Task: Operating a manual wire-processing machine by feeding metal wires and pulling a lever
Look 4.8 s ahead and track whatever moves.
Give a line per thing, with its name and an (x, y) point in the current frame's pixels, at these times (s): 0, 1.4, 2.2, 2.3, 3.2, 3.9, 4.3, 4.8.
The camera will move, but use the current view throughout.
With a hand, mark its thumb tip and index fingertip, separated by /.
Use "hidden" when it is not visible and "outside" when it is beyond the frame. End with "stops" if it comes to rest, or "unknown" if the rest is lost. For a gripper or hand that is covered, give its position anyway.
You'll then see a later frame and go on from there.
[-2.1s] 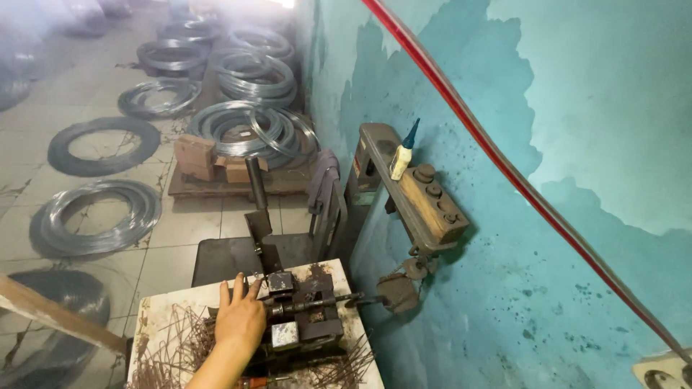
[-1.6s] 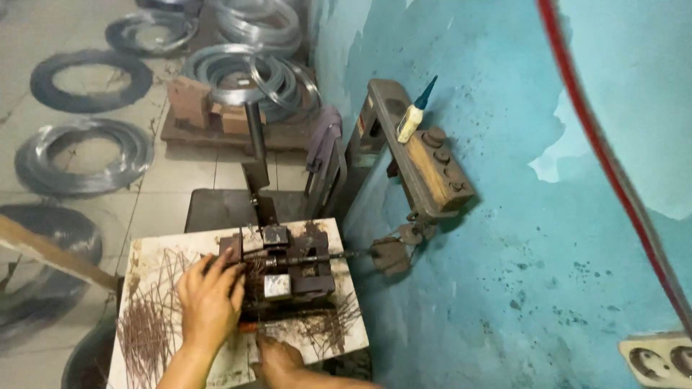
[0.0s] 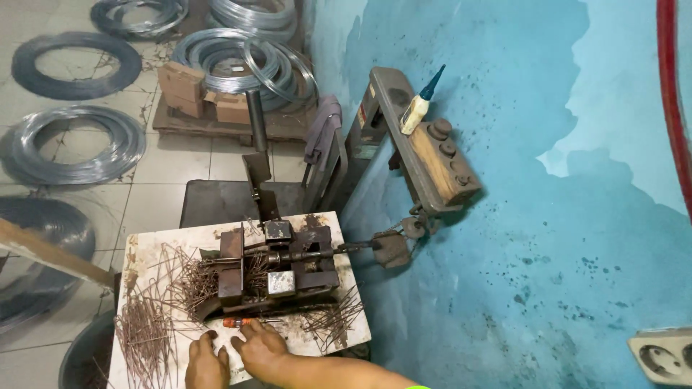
metal crank handle: (365, 245) (365, 245) (365, 245) (365, 245) (365, 245) (365, 245) (365, 245) (346, 260)
thin bent metal wire: hidden (218, 330) (258, 315) (261, 305) (257, 254) (256, 266) hidden hidden
left hand: (223, 347)/(216, 332) (217, 344)/(220, 336) (231, 314)/(227, 301) (231, 307)/(228, 294) (246, 283)/(239, 257) (253, 274)/(244, 282) (242, 275)/(245, 264) (243, 275)/(246, 260)
right hand: (243, 353)/(239, 345) (216, 336)/(215, 329) (289, 326)/(292, 328) (295, 315)/(298, 317) (281, 254)/(283, 252) (253, 298)/(259, 295) (362, 258)/(362, 246) (344, 256)/(345, 249)

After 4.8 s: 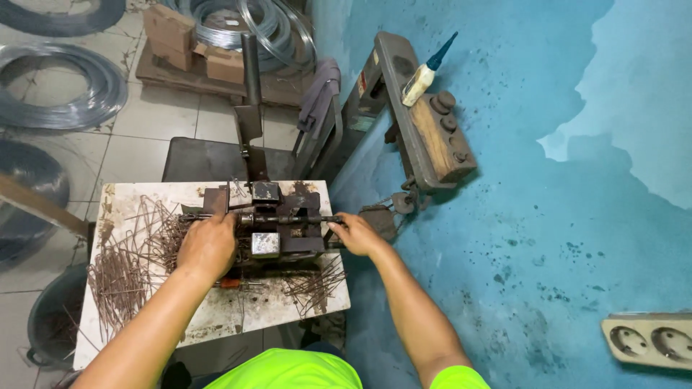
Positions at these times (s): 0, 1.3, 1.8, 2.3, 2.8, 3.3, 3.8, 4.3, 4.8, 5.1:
black machine lever handle: (251, 69) (251, 69) (257, 66) (274, 232) (274, 285) (271, 291) (271, 285) (271, 287) (268, 290) (271, 285)
metal crank handle: (344, 221) (354, 235) (364, 253) (388, 294) (340, 135) (340, 262) (316, 189) (313, 132) (323, 257) (312, 123)
left hand: (229, 235)/(233, 219) (237, 77)/(223, 76) (272, 58)/(263, 56) (309, 219)/(282, 231) (296, 279)/(285, 283) (292, 279)/(279, 292) stops
right hand: (334, 224)/(335, 218) (321, 269)/(324, 235) (322, 274)/(323, 246) (343, 298)/(345, 276) (339, 159)/(341, 144) (353, 291)/(350, 279) (324, 211)/(326, 208) (366, 198)/(364, 188) (331, 280)/(339, 275) (363, 191)/(363, 183)

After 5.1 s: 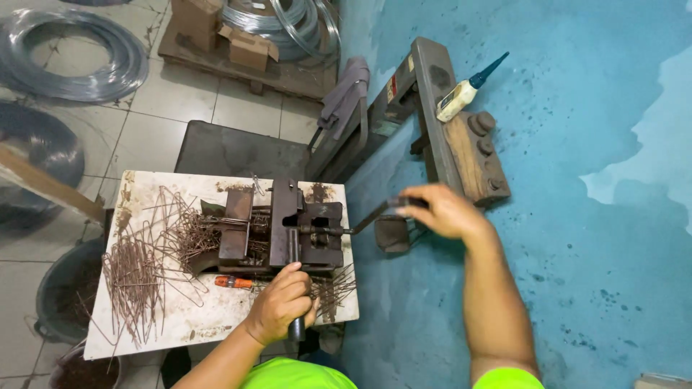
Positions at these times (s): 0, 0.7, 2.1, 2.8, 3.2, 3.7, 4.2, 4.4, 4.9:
black machine lever handle: (295, 306) (296, 306) (294, 90) (291, 75) stops
metal crank handle: (414, 202) (401, 301) (439, 342) (429, 341) (420, 335) (401, 318) (396, 304) stops
left hand: (318, 299)/(304, 308) (318, 298)/(305, 308) (301, 130)/(286, 101) (291, 179)/(292, 146) (270, 232)/(264, 236) (261, 236)/(268, 231) (167, 282)/(156, 270) (177, 301)/(170, 289) (194, 309)/(192, 307)
right hand: (395, 214)/(394, 204) (377, 308)/(376, 296) (388, 316)/(387, 303) (375, 308)/(374, 294) (372, 303)/(368, 292) (361, 301)/(364, 281) (284, 322)/(289, 312) (267, 328)/(270, 318) (287, 328)/(291, 320)

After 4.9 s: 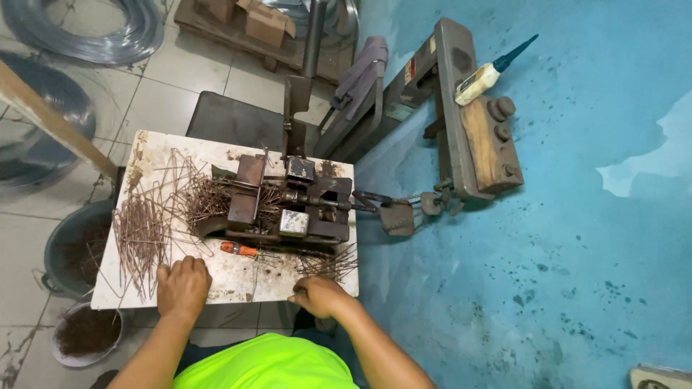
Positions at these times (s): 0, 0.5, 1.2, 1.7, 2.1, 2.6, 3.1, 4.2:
metal crank handle: (375, 198) (375, 198) (375, 198) (375, 198) (375, 198) (375, 198) (375, 198) (371, 220)
thin bent metal wire: hidden (215, 261) (306, 246) (307, 211) (293, 195) (278, 197) (282, 202) hidden
left hand: (200, 275)/(199, 273) (225, 290)/(217, 287) (307, 255)/(305, 249) (268, 203)/(263, 197) (251, 206)/(251, 190) (263, 226)/(265, 197) (280, 209)/(272, 200) (265, 216)/(266, 193)
right hand: (291, 299)/(295, 293) (289, 296)/(291, 283) (309, 260)/(307, 244) (350, 218)/(348, 213) (334, 199)/(333, 195) (306, 200)/(304, 199) (295, 212)/(294, 213) (361, 226)/(364, 225)

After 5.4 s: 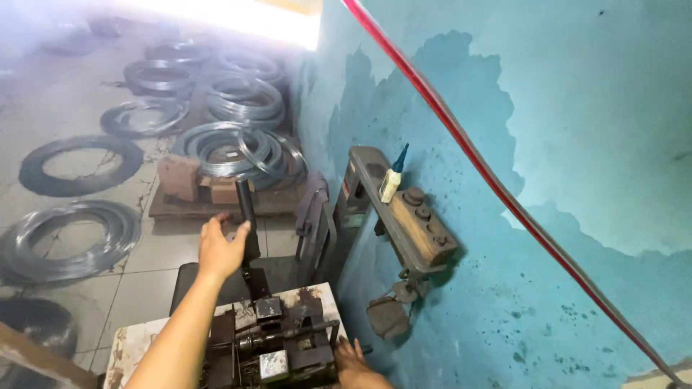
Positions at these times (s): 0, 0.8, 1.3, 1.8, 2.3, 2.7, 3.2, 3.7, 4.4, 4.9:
black machine lever handle: (247, 207) outside outside outside outside outside outside outside outside (280, 324)
metal crank handle: (359, 351) (358, 377) (325, 291) (346, 273) (347, 378) (328, 257) (353, 320) (341, 362) (342, 324) outside
left hand: (246, 226)/(228, 218) outside outside outside outside outside outside outside outside (301, 296)/(284, 316)
right hand: (336, 383)/(330, 351) outside/(361, 379) (324, 298)/(324, 294) (356, 292)/(356, 283) outside/(351, 381) (331, 273)/(332, 262) (368, 340)/(365, 331) (351, 371)/(347, 365) (336, 331)/(336, 332) (367, 388)/outside

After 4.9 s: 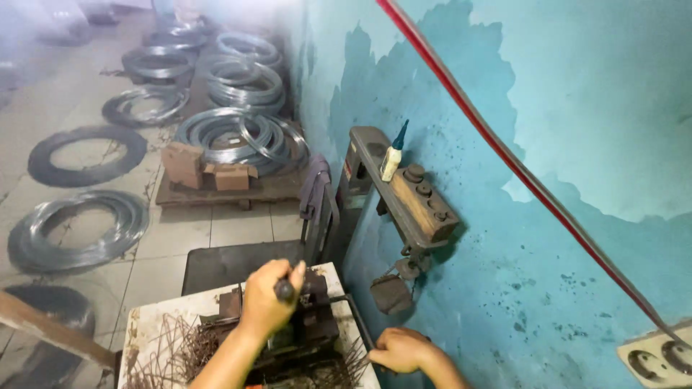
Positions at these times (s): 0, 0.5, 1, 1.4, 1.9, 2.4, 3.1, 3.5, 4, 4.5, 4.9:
black machine lever handle: (283, 294) (248, 193) (243, 190) stops
metal crank handle: (391, 354) (395, 362) (382, 352) (383, 346) (378, 350) (319, 281) stops
thin bent metal wire: hidden hidden hidden hidden hidden hidden hidden outside (261, 343) (250, 310) (253, 310)
left hand: (302, 266)/(286, 285) (257, 224)/(242, 203) (242, 317)/(244, 316) (242, 315)/(246, 318) (243, 318)/(250, 317) (203, 385)/(194, 375) outside outside (229, 357)/(228, 351) (227, 336)/(224, 312) (246, 337)/(241, 315)
right hand: (369, 353)/(391, 362) (371, 360)/(389, 367) (359, 358)/(380, 362) (368, 358)/(390, 362) (359, 360)/(377, 365) outside outside outside/(251, 388) (295, 333)/(293, 328) (279, 301)/(277, 298) (267, 308)/(266, 306)

